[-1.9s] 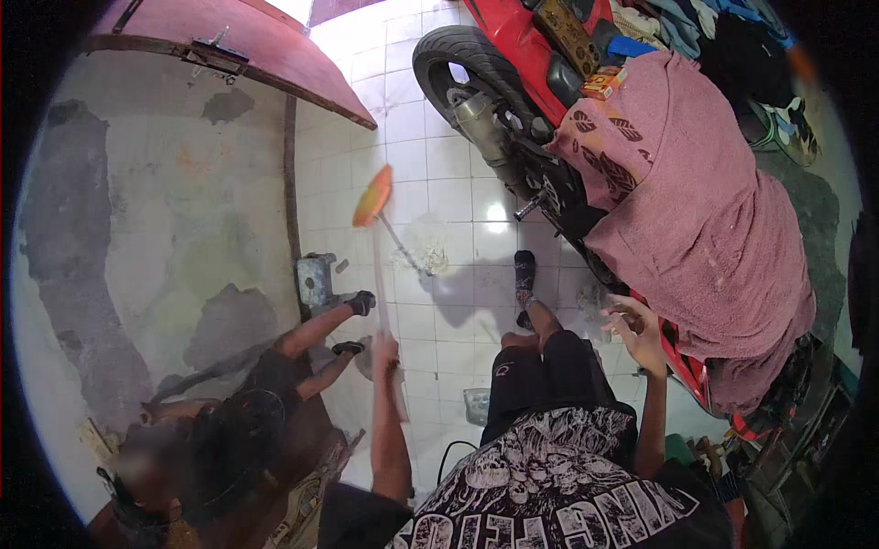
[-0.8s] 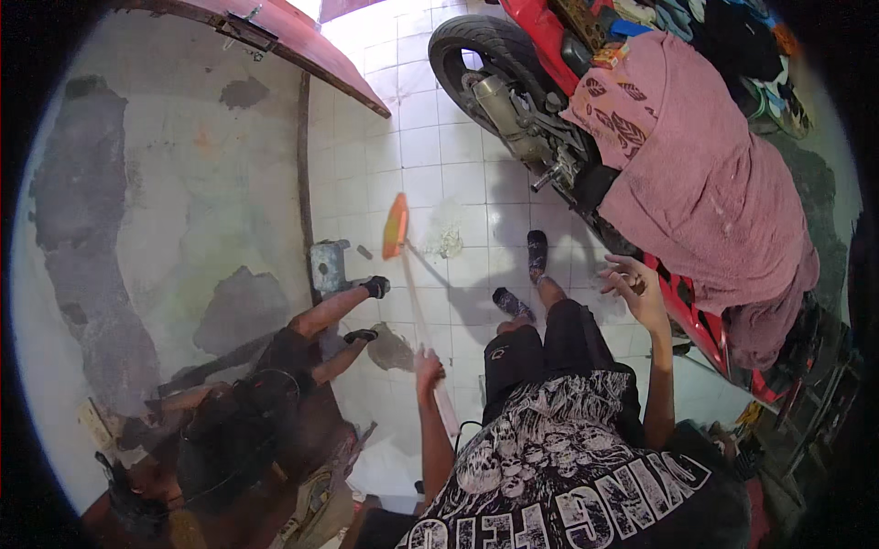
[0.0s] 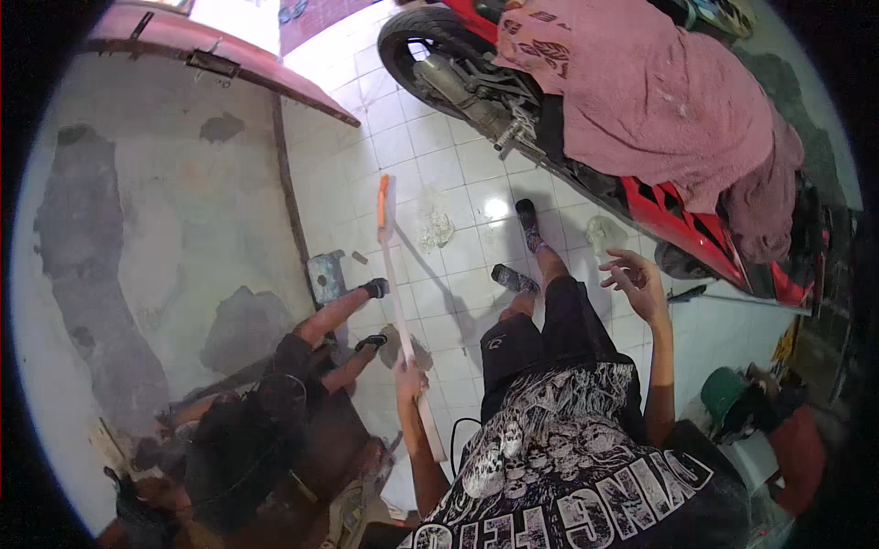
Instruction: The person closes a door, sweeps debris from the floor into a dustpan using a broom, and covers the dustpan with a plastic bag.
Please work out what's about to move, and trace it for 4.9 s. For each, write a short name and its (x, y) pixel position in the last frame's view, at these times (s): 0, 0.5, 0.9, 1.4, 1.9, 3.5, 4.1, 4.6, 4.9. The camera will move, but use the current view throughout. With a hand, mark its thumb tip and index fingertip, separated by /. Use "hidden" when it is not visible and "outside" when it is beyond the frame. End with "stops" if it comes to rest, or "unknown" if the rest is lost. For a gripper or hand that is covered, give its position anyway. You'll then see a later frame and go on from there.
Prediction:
orange broom with long handle: (396, 302) (387, 218) (436, 299) (384, 258) (459, 305) (472, 278) (505, 268) (462, 266) (409, 255)
left hand: (412, 359)/(416, 352) (385, 266)/(384, 264) (429, 370)/(427, 362) (395, 313)/(390, 306) (465, 369)/(454, 360) (455, 358)/(448, 380) (519, 347)/(491, 371) (354, 329)/(339, 322) (320, 326)/(309, 321)
right hand: (615, 270)/(611, 253) (630, 293)/(626, 277) (613, 283)/(610, 265) (605, 269)/(601, 250) (615, 267)/(610, 252) (420, 297)/(426, 294) (440, 298)/(440, 301) (509, 273)/(520, 267) (511, 267)/(518, 262)

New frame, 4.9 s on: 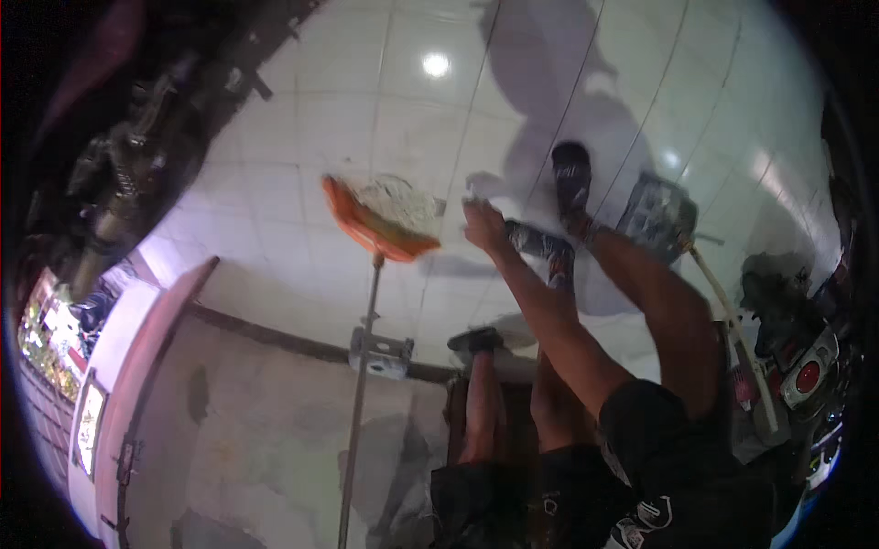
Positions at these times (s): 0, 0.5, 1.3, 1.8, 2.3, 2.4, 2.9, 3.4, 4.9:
orange broom with long handle: (365, 350) (366, 346) (381, 339) (394, 332) (410, 324) (412, 327) (413, 315) (373, 381) (614, 384)
small gray sandpaper scraps: (439, 207) (438, 209) (442, 214) (465, 214) (266, 151) (249, 149) hidden hidden hidden
left hand: (372, 535)/(364, 537) (381, 538)/(377, 538) outside outside outside outside outside outside outside
right hand: (458, 230)/(459, 210) (446, 212)/(448, 202) (454, 218)/(451, 216) (460, 216)/(463, 216) (278, 185)/(292, 180) (284, 191)/(299, 181) (394, 389)/(358, 380) (416, 351)/(422, 344) (583, 287)/(584, 285)

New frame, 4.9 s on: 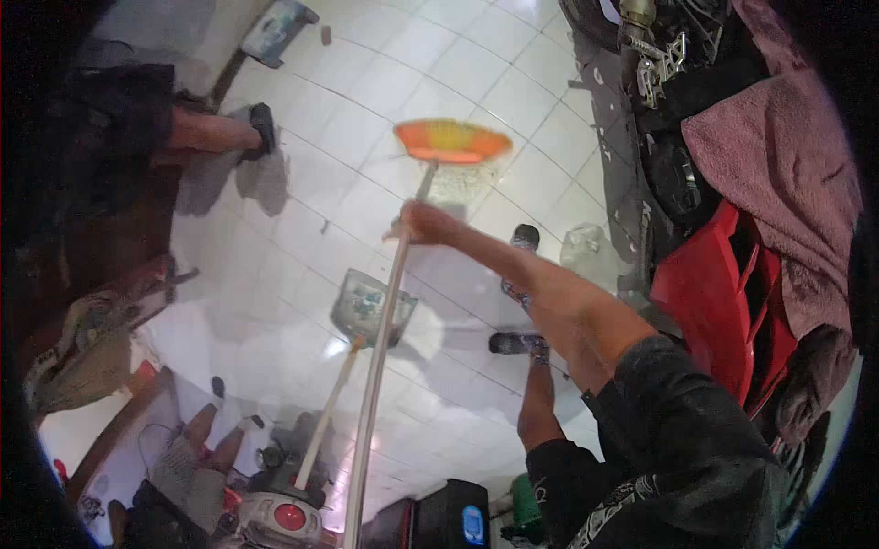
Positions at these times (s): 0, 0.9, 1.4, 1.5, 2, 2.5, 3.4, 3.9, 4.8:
orange broom with long handle: (398, 268) (383, 246) (380, 289) (388, 293) (383, 252) (358, 177) (379, 191) (404, 200) (379, 132)
small brown rectangular scrap: (325, 34) (325, 34) (325, 34) (325, 34) (325, 34) (325, 34) (325, 34) (325, 34) outside
left hand: outside (351, 533)/(378, 522) outside outside (467, 424)/(472, 435) (411, 247)/(429, 264) (480, 350)/(490, 363) (500, 354)/(502, 372) (426, 222)/(429, 237)
right hand: (393, 239)/(389, 240) (387, 180)/(393, 168) (395, 261)/(392, 261) (393, 280)/(393, 277) (373, 204)/(355, 189) (592, 309)/(597, 279) (605, 325)/(611, 301) (603, 323)/(609, 303) (616, 321)/(622, 305)

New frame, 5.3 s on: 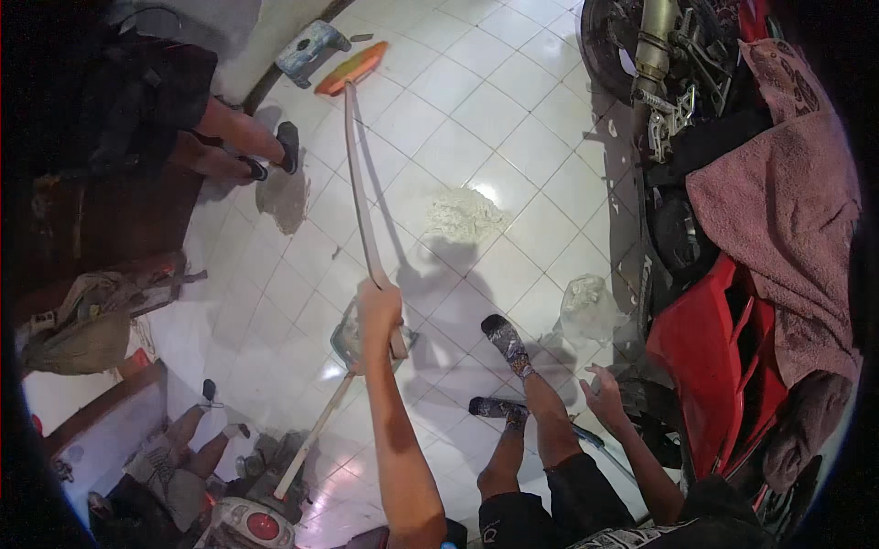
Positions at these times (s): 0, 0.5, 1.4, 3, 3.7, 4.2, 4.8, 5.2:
orange broom with long handle: (361, 206) (386, 272) (416, 307) (456, 115) (392, 325) (325, 341) (366, 388) (304, 378)
left hand: (378, 272)/(387, 292) (428, 436)/(433, 444) (448, 502)/(439, 505) (457, 199)/(451, 202) (270, 528)/(277, 515) (264, 542)/(259, 526) outside (317, 548)/outside
right hand: (586, 385)/(592, 369) (579, 394)/(586, 381) (581, 401)/(587, 390) (452, 122)/(451, 109) (367, 360)/(386, 351) (335, 294)/(360, 283) (372, 402)/(387, 387) (314, 357)/(324, 334)

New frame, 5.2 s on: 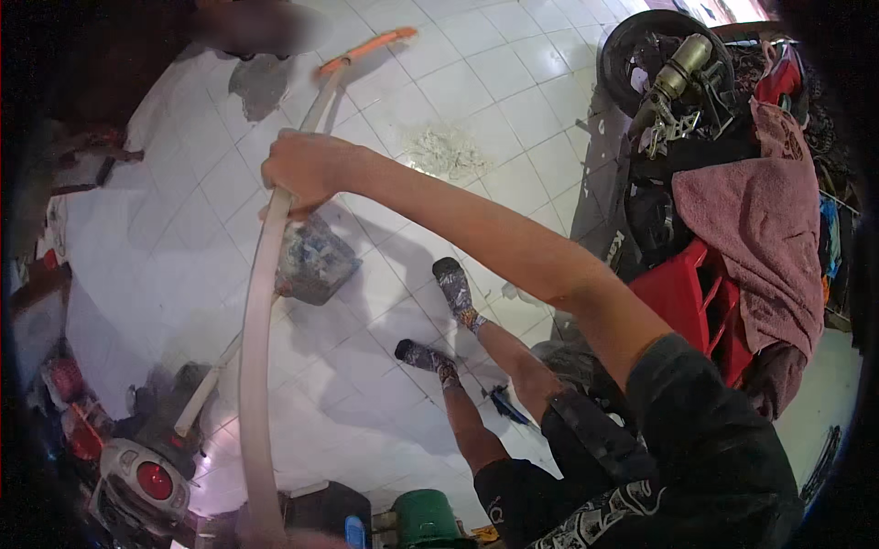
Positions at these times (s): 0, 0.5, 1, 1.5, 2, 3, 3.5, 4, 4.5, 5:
orange broom with long handle: (275, 220) (363, 313) (306, 293) (418, 305) (425, 202) (567, 168) (487, 200) (437, 170) (419, 166) (472, 204)
left hand: (254, 531)/(296, 530) outside unknown
right hand: (277, 216)/(302, 188) (350, 282)/(376, 279) (271, 304)/(301, 289) (373, 317)/(411, 305) (354, 234)/(395, 231) (517, 141)/(544, 156) (476, 196)/(484, 197) (379, 170)/(411, 187) (334, 174)/(363, 196) (432, 200)/(444, 201)

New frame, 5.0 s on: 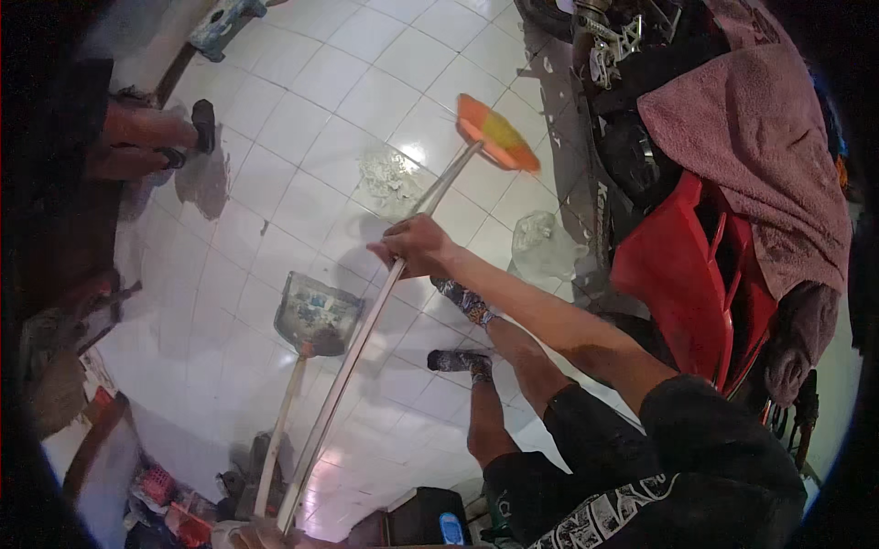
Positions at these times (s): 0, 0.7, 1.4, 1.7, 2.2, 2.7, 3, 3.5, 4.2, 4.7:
orange broom with long handle: (385, 291) (271, 382) (373, 127) (454, 137) (433, 174) (459, 148) (471, 145) (473, 147) (416, 251) (429, 243)
long-handled dustpan: (316, 318) (316, 318) (316, 318) (318, 319) (319, 305) (323, 291) (327, 287) (336, 276) stops
left hand: outside outside (252, 450)/(266, 455) (277, 432)/(283, 428) (289, 410)/(291, 411) (285, 409)/(285, 392) (299, 393)/(291, 387) (306, 367)/(303, 364) (312, 364)/(315, 353) (321, 370)/(319, 368)
right hand: (379, 258)/(390, 253) (270, 360)/(267, 349) (343, 108)/(352, 113) (419, 117)/(440, 145) (385, 166)/(390, 190) (420, 137)/(432, 164) (424, 137)/(438, 161) (427, 139)/(435, 163) (373, 236)/(376, 260) (460, 187)/(456, 226)

